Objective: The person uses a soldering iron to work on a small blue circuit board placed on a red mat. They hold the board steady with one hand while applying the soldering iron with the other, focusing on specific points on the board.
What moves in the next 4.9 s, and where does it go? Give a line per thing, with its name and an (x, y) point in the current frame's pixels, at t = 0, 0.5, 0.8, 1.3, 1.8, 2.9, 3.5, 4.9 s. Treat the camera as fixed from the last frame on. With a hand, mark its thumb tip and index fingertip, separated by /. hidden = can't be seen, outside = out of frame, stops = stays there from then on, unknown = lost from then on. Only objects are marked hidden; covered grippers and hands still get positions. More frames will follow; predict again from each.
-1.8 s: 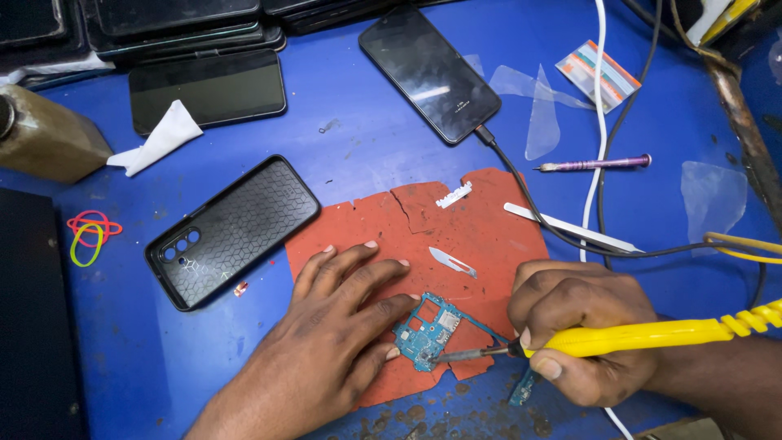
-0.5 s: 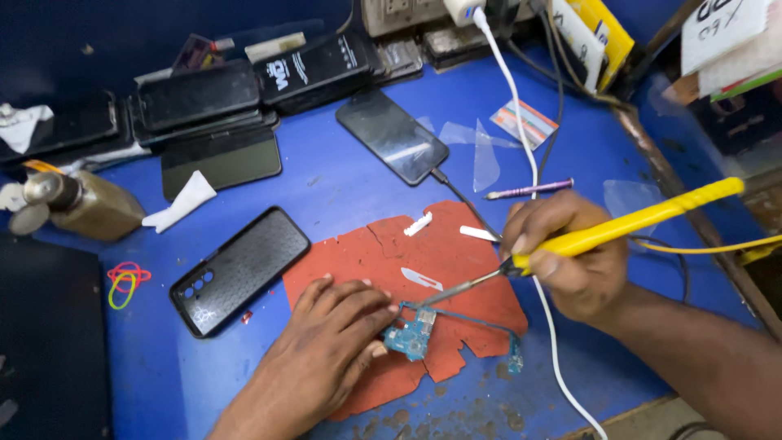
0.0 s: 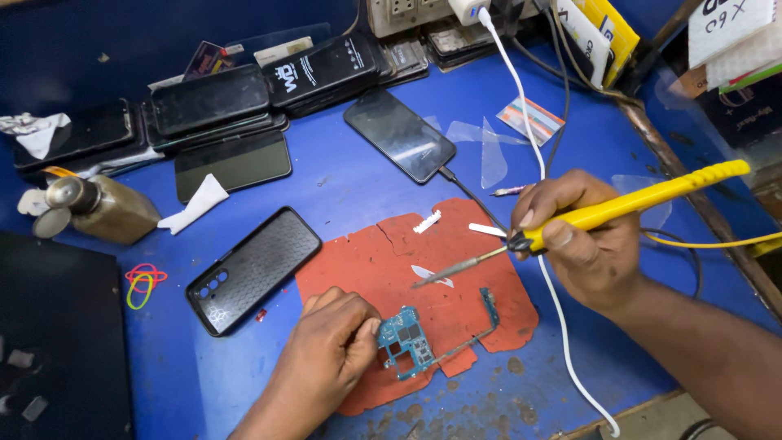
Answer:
yellow soldering iron: (584, 219) (548, 244) (541, 247) (561, 263) (556, 280) stops
left hand: (376, 328)/(369, 335) (392, 370)/(376, 305) (389, 385)/(385, 311) (403, 370)/(386, 315) (397, 365)/(375, 317) stops
right hand: (554, 232)/(541, 228) (504, 269)/(501, 251) (500, 275)/(498, 269) (514, 282)/(509, 277) (510, 292)/(514, 285) stops

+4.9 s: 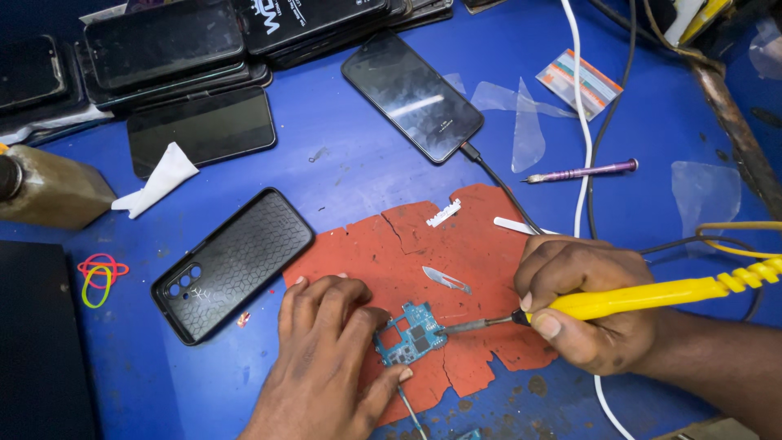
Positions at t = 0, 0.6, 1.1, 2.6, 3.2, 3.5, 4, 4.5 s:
yellow soldering iron: (605, 303) (612, 344) (612, 348) (612, 331) (611, 332) stops
small blue circuit board: (409, 335) (428, 362) (428, 361) (423, 358) stops
left hand: (405, 376)/(378, 323) (428, 402)/(388, 361) (429, 400)/(389, 357) (419, 398)/(384, 351) (419, 401)/(385, 351) stops
right hand: (541, 314)/(544, 304) (541, 347)/(541, 334) (541, 352)/(542, 336) (529, 339)/(536, 330) (526, 340)/(534, 328) (527, 339)/(534, 328) (528, 341)/(536, 330) (525, 346)/(532, 333)

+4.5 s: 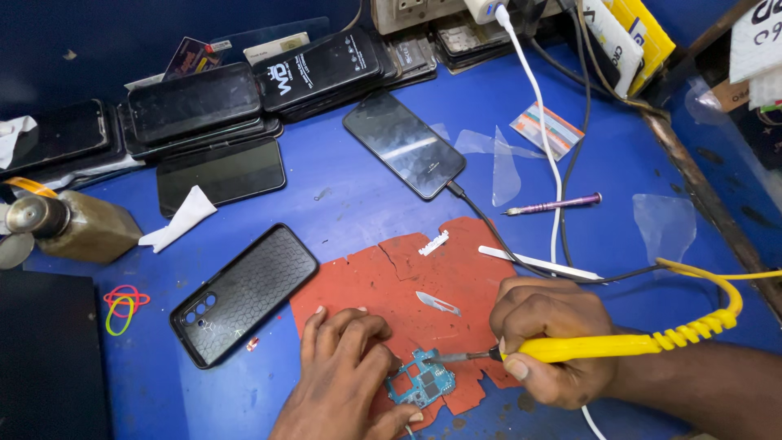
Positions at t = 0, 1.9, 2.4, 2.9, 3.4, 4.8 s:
yellow soldering iron: (582, 347) (562, 365) (561, 344) stops
small blue circuit board: (420, 379) (405, 389) (405, 389) (402, 382) (401, 379) (400, 375)
right hand: (510, 358)/(515, 346) (503, 369)/(512, 356) (493, 351)/(499, 337) (494, 348)/(500, 338) (493, 350)/(498, 341) (486, 356)/(495, 345)

